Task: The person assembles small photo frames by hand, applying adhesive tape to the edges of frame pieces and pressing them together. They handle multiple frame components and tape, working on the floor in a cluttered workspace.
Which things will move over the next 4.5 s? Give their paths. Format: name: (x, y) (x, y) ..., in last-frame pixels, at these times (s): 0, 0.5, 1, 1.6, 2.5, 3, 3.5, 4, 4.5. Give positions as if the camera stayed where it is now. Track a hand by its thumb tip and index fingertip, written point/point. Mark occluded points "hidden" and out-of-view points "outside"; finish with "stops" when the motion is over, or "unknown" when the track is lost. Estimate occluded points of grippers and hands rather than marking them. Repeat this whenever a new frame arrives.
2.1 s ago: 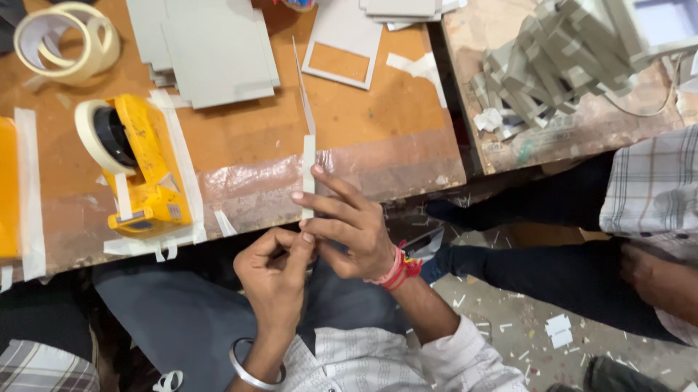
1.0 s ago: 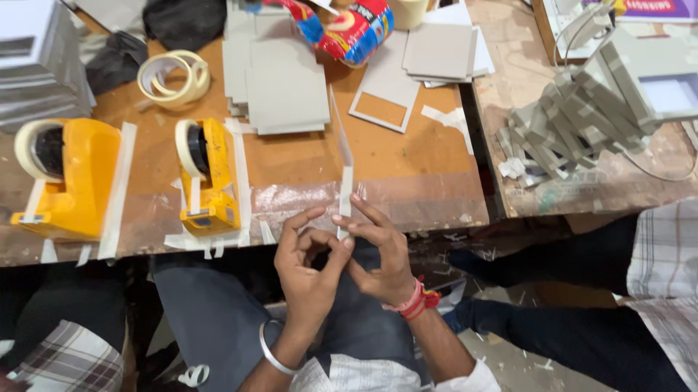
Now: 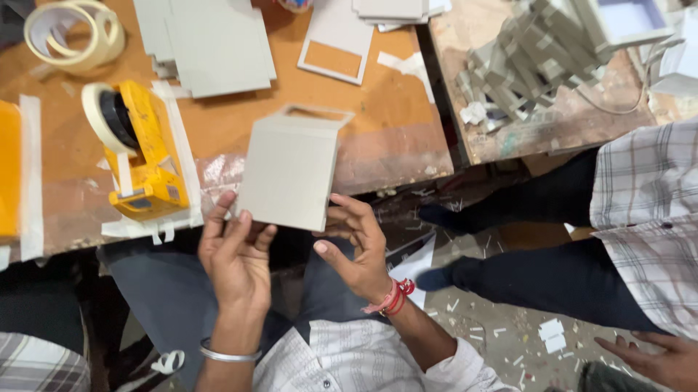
grey cardboard frame box with window: (291, 169) (311, 167) (291, 197) (301, 178) (287, 199) (290, 192) stops
left hand: (243, 214)/(230, 193) (263, 237)/(245, 209) (255, 229)/(238, 197) (281, 227)/(265, 171) (258, 197)/(263, 160) (249, 186)/(251, 172) (245, 187)/(245, 175) (246, 188)/(242, 175) (269, 207)/(247, 177)
right hand: (319, 245)/(336, 198) (351, 197)/(375, 151) (299, 246)/(284, 241) (286, 254)/(292, 176) (303, 240)/(289, 227) (308, 229)/(319, 176) (321, 173)/(322, 149) (329, 168)/(316, 155) (331, 171)/(315, 158)

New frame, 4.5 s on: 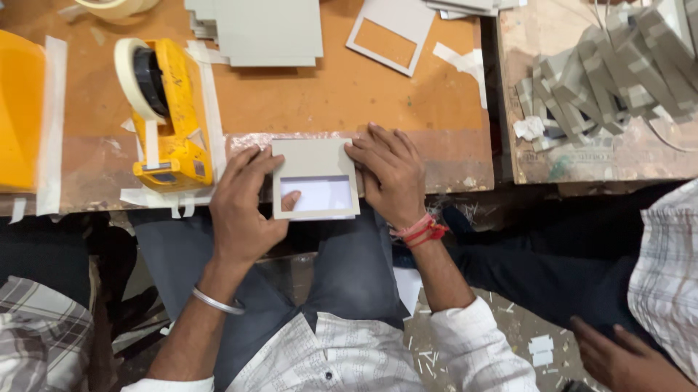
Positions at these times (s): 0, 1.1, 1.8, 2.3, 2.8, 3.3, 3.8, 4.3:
left hand: (295, 196)/(276, 161) (314, 218)/(279, 163) (295, 216)/(277, 177) (295, 212)/(274, 172) (292, 215)/(275, 174) (290, 215)/(280, 186) (292, 213)/(286, 187) (212, 256)/(186, 231)
right hand: (364, 165)/(350, 149) (315, 213)/(305, 165) (323, 220)/(321, 205) (316, 216)/(321, 204) (318, 219)/(322, 208) (316, 219)/(320, 209) (316, 216)/(318, 204) (317, 220)/(321, 211)

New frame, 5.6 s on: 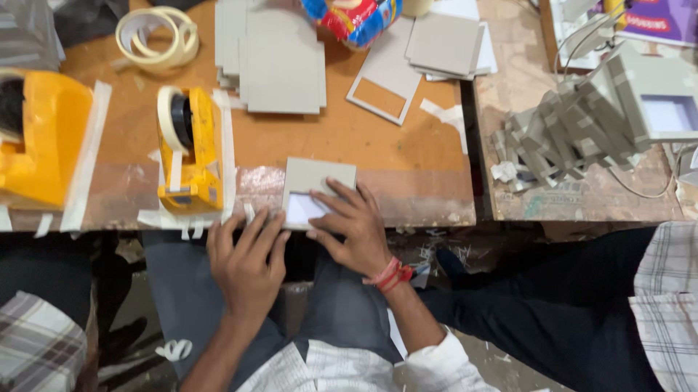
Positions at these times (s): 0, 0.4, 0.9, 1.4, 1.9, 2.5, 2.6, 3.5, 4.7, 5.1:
short piece of masking tape: hidden hidden hidden hidden (164, 167) (85, 128) (57, 171) (251, 219) (260, 221) (263, 235)
left hand: (282, 236)/(278, 219) (286, 227)/(289, 216) (279, 230)/(285, 219) (203, 213)/(202, 208) (167, 192)/(167, 194) (173, 173)/(90, 133) (170, 205)/(80, 179) (282, 225)/(256, 216) (283, 226)/(264, 224) (284, 236)/(267, 234)
right hand: (312, 236)/(314, 226) (313, 231)/(315, 219) (324, 229)/(319, 221) (326, 225)/(320, 220) (327, 228)/(322, 223) (330, 225)/(323, 218) (330, 226)/(324, 220) (326, 228)/(319, 223) (309, 233)/(305, 219) (307, 241)/(300, 226)

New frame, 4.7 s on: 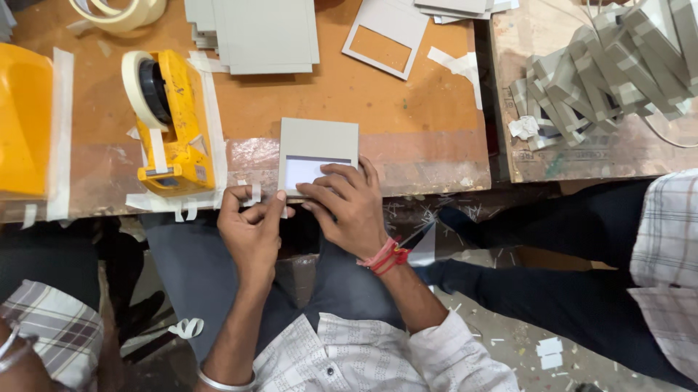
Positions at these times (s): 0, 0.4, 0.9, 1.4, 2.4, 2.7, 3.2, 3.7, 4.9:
grey cardboard frame box with window: (318, 159) (321, 171) (303, 167) (310, 192) (300, 223) (297, 223) (325, 187) (323, 164) (312, 156)
short piece of masking tape: (255, 194) (260, 209) (263, 217) (265, 246) (231, 227) (217, 219) (255, 202) hidden (297, 155)
short piece of masking tape: hidden hidden hidden (290, 232) (269, 254) (307, 262) hidden hidden hidden
left hand: (281, 198)/(260, 197) (283, 209)/(264, 208) (285, 216)/(267, 213) (286, 236)/(263, 240) (293, 254)/(244, 234) (305, 281)/(214, 212) (304, 228)/(252, 196) (306, 207)/(285, 171) (318, 201)/(299, 152)
right hand: (309, 205)/(304, 190) (308, 215)/(298, 198) (307, 206)/(296, 194) (312, 222)/(304, 211) (319, 243)/(311, 237) (321, 246)/(318, 237) (334, 227)/(315, 213) (337, 220)/(339, 188) (346, 197)/(334, 192)

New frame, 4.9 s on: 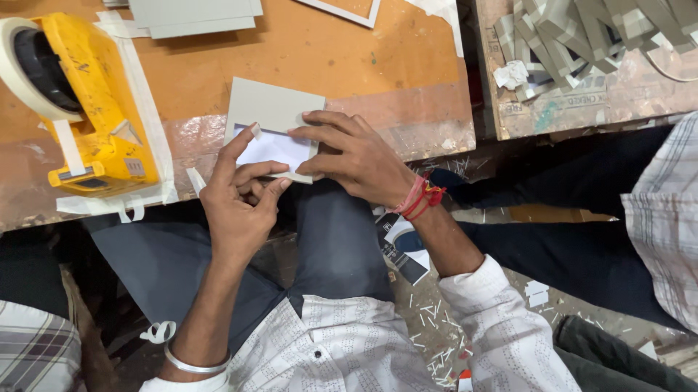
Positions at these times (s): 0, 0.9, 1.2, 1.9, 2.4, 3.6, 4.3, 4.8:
grey cardboard frame box with window: (273, 128) (271, 129) (274, 129) (272, 134) (271, 135) (281, 134) (275, 195) (277, 205)
short piece of masking tape: (255, 130) (262, 128) (261, 127) (299, 193) (300, 188) hidden hidden hidden
left hand: (288, 179)/(256, 127) (288, 181)/(260, 124) (288, 182)/(258, 125) (298, 197)/(300, 203) (299, 190)/(302, 201) (304, 191)/(306, 197) (293, 221)/(275, 231) (299, 227)/(302, 231)
right hand: (319, 172)/(304, 169) (320, 170)/(307, 170) (321, 167)/(303, 168) (319, 172)/(305, 176) (320, 173)/(305, 177) (319, 181)/(304, 168) (313, 235)/(309, 209) (306, 244)/(326, 202)

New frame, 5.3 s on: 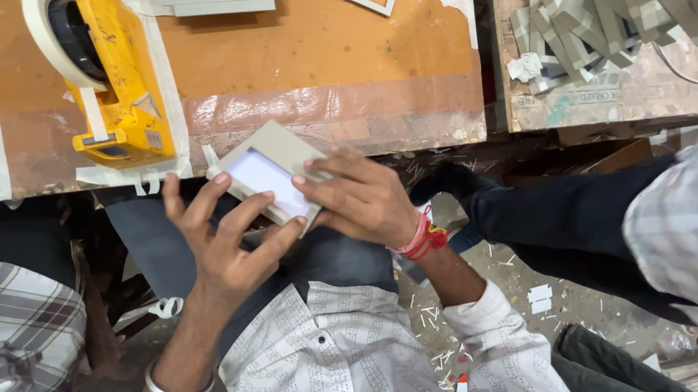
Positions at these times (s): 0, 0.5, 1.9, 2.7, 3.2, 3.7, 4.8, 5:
grey cardboard frame box with window: (273, 177) (296, 122) (299, 120) (299, 125) (295, 125) (292, 128) (284, 131) (281, 133)
left hand: (297, 223)/(296, 228) (262, 175)/(254, 163) (271, 171)/(273, 164) (276, 173)/(272, 166) (269, 171)/(267, 164) (293, 178)/(282, 168) stops
right hand: (313, 222)/(299, 181) (285, 174)/(283, 159) (291, 176)/(289, 161) (308, 177)/(308, 162) (317, 177)/(297, 131) (317, 174)/(333, 111) (334, 167)/(326, 132) (333, 167)/(323, 134)

